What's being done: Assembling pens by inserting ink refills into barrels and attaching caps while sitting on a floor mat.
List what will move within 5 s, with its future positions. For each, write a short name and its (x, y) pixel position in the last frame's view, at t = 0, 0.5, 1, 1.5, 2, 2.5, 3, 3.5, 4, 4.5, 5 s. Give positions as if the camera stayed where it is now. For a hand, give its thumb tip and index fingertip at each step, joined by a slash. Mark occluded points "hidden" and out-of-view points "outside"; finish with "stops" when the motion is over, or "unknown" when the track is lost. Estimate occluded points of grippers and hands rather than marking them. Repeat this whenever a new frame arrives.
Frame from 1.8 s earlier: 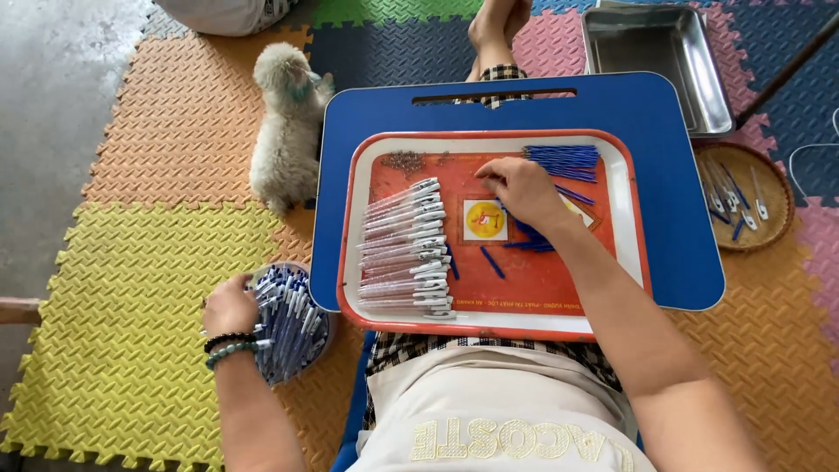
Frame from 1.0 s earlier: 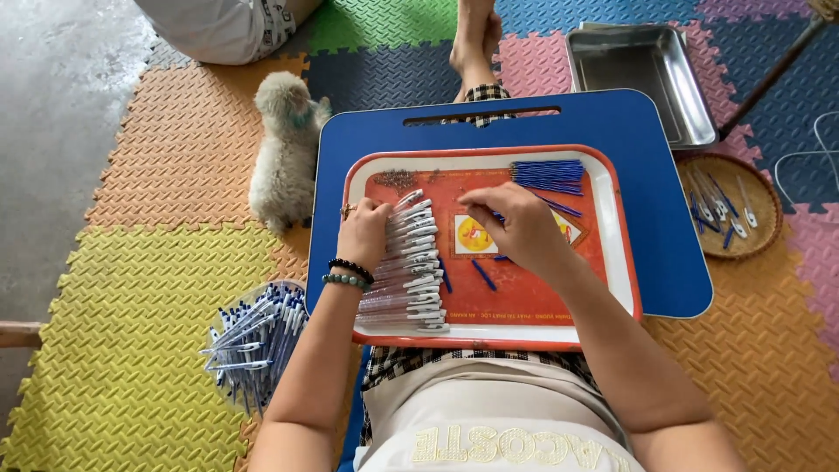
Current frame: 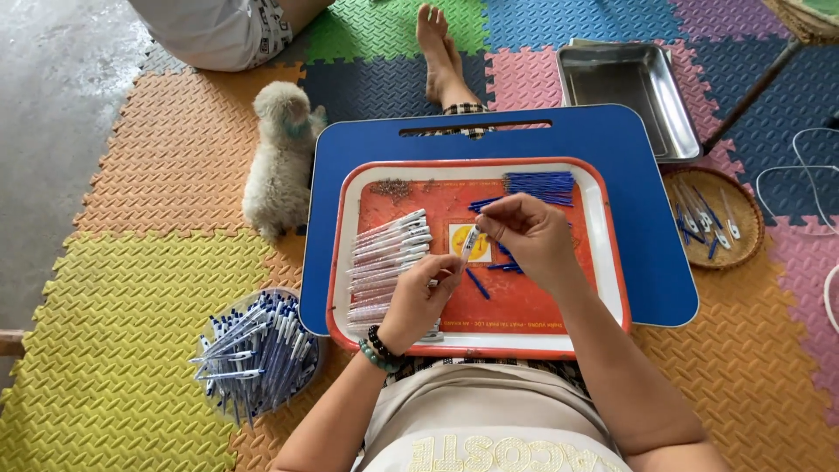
clear pen barrel with white clip: (463, 254) (459, 271) (473, 286) (473, 282) (482, 283) (484, 283) (474, 273) (450, 267) (469, 281) (485, 286) (484, 280)
blue ink refill: (544, 215) (541, 214) (542, 216) (517, 252) (529, 248) (527, 248) (486, 247) hidden hidden hidden hidden
blue pen push cap: hidden hidden hidden hidden hidden hidden hidden (481, 260) (489, 257) (500, 255) (496, 254)
left hand: (456, 277)/(463, 264) (463, 295)/(461, 280) (476, 306)/(474, 292) (473, 303)/(473, 282) (476, 306)/(479, 283) (478, 309)/(483, 285) (466, 299)/(471, 276) (454, 294)/(450, 273) (463, 306)/(464, 283) (478, 313)/(480, 290) (478, 313)/(478, 291)
right hand: (480, 224)/(484, 216) (562, 211)/(561, 205) (554, 225)/(557, 217) (552, 252)/(549, 247) (562, 232)/(560, 228) (559, 231)/(555, 228) (493, 239)/(493, 210) (484, 268)/(485, 262) (503, 252)/(498, 248) (504, 244)/(509, 231) (501, 247)/(500, 246)

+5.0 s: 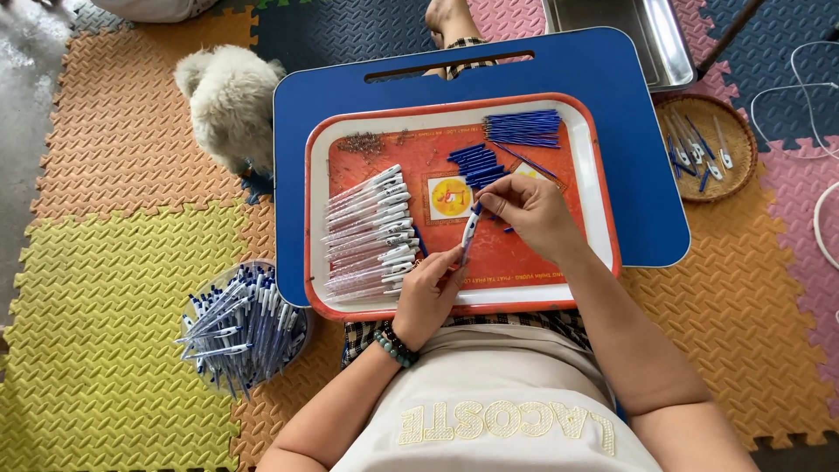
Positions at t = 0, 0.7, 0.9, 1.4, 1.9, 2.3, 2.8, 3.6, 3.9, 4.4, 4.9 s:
clear pen barrel with white clip: (468, 235) (469, 239) (464, 238) (192, 308) (225, 309) hidden hidden hidden hidden hidden hidden
clear pen barrel with white clip: hidden hidden hidden hidden hidden hidden (368, 222) (462, 221) (465, 222) (463, 233) (463, 236)
blue ink refill: (528, 161) (528, 161) (528, 161) (528, 161) (528, 161) (528, 161) (528, 161) (528, 161) (528, 161) (520, 159) (526, 183)
left hand: (464, 269)/(463, 246) (464, 268)/(465, 244) (458, 268)/(459, 244) (202, 304)/(208, 292) (225, 325)/(231, 316) (239, 253)/(237, 243) (362, 239)/(372, 233) (463, 241)/(465, 221) (464, 239)/(467, 217) (462, 250)/(463, 229) (463, 258)/(465, 231)
right hand: (483, 198)/(483, 197) (477, 207)/(476, 205) (477, 200)/(472, 194) (453, 156)/(438, 150) (442, 166)/(444, 161) (477, 191)/(472, 183) (551, 128)/(547, 113) (482, 183)/(481, 167) (476, 196)/(475, 183) (541, 166)/(543, 159) (557, 179)/(547, 175)

